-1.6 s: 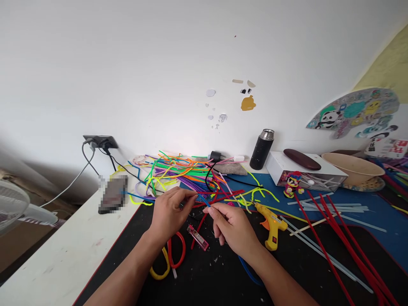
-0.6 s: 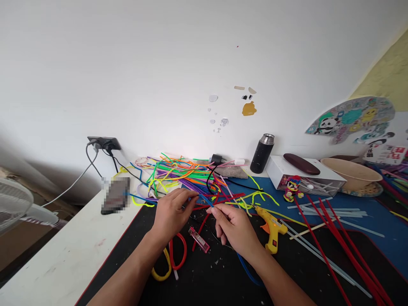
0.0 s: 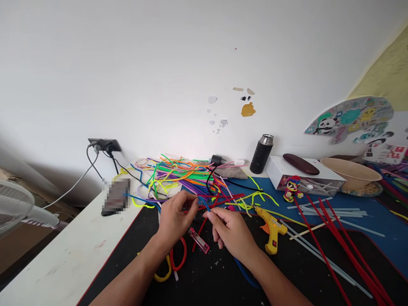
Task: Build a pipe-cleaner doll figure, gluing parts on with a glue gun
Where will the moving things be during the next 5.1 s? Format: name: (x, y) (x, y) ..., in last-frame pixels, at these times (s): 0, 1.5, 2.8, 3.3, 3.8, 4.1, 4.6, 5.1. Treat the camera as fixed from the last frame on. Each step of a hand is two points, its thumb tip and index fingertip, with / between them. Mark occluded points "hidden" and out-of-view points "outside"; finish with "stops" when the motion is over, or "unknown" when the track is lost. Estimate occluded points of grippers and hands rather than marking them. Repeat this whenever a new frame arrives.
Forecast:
blue pipe cleaner: (207, 207) (210, 210) (212, 221) (215, 220) (213, 220) (210, 212) (210, 208) (209, 209)
left hand: (195, 199)/(194, 204) (205, 207)/(206, 209) (207, 206)/(208, 210) (204, 205)/(209, 203) (206, 208)/(209, 210) (205, 208)/(206, 209) (206, 207)/(208, 210) (209, 206)/(207, 212)
right hand: (207, 211)/(204, 224) (206, 212)/(207, 226) (208, 209)/(208, 222) (213, 205)/(209, 216) (210, 208)/(207, 219) (207, 213)/(206, 219) (211, 212)/(208, 219) (213, 211)/(210, 209)

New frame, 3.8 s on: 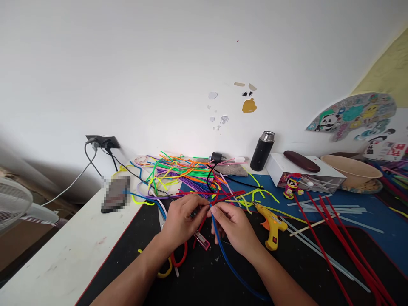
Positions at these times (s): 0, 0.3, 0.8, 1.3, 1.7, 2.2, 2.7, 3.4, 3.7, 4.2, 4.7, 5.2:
blue pipe cleaner: (214, 218) (211, 209) (211, 206) (210, 206) (209, 206) (208, 206) (208, 205) (208, 206) (208, 205) (209, 202) (210, 206) (211, 207)
left hand: (207, 206)/(209, 207) (206, 205)/(206, 206) (207, 205)/(208, 208) (210, 204)/(207, 209) (209, 201)/(205, 208) (208, 198)/(203, 205) (207, 197)/(203, 205) (209, 198)/(206, 206) (209, 202)/(208, 200) (207, 201)/(206, 201) (207, 204)/(207, 208) (209, 206)/(209, 212)
right hand: (211, 205)/(207, 216) (208, 210)/(207, 216) (212, 209)/(209, 217) (214, 209)/(210, 206) (212, 210)/(207, 205) (209, 212)/(204, 202) (211, 211)/(206, 203) (212, 210)/(206, 209) (212, 209)/(206, 210) (214, 206)/(210, 207) (213, 207)/(209, 210) (212, 207)/(209, 213)

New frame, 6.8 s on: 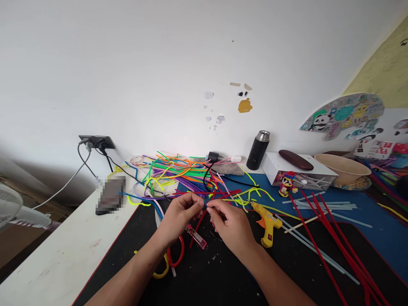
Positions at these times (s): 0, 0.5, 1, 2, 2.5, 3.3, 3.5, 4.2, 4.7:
left hand: (207, 200)/(204, 208) (207, 202)/(204, 209) (208, 204)/(205, 208) (201, 203)/(206, 208) (200, 208)/(203, 209) (202, 212)/(207, 204) (205, 209)/(204, 207) (207, 205)/(204, 207) (205, 202)/(202, 202)

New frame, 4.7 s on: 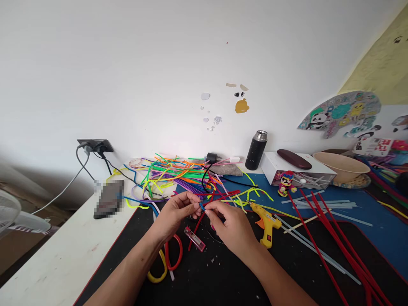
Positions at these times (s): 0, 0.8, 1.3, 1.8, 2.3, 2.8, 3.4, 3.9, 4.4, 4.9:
left hand: (201, 204)/(199, 204) (207, 207)/(203, 208) (204, 208)/(204, 210) (202, 210)/(201, 213) (201, 208)/(200, 213) (202, 206)/(200, 212) (201, 205)/(198, 210) stops

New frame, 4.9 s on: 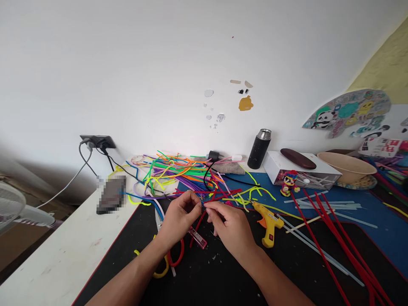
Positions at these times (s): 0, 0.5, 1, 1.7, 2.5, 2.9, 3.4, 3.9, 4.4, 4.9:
right hand: (210, 208)/(203, 207) (209, 209)/(202, 208) (208, 209)/(204, 207) (208, 208)/(205, 214) (207, 208)/(205, 214) (206, 208)/(205, 214) (206, 208)/(205, 214) (206, 211)/(203, 217) (206, 212)/(203, 217) (206, 213)/(202, 213)

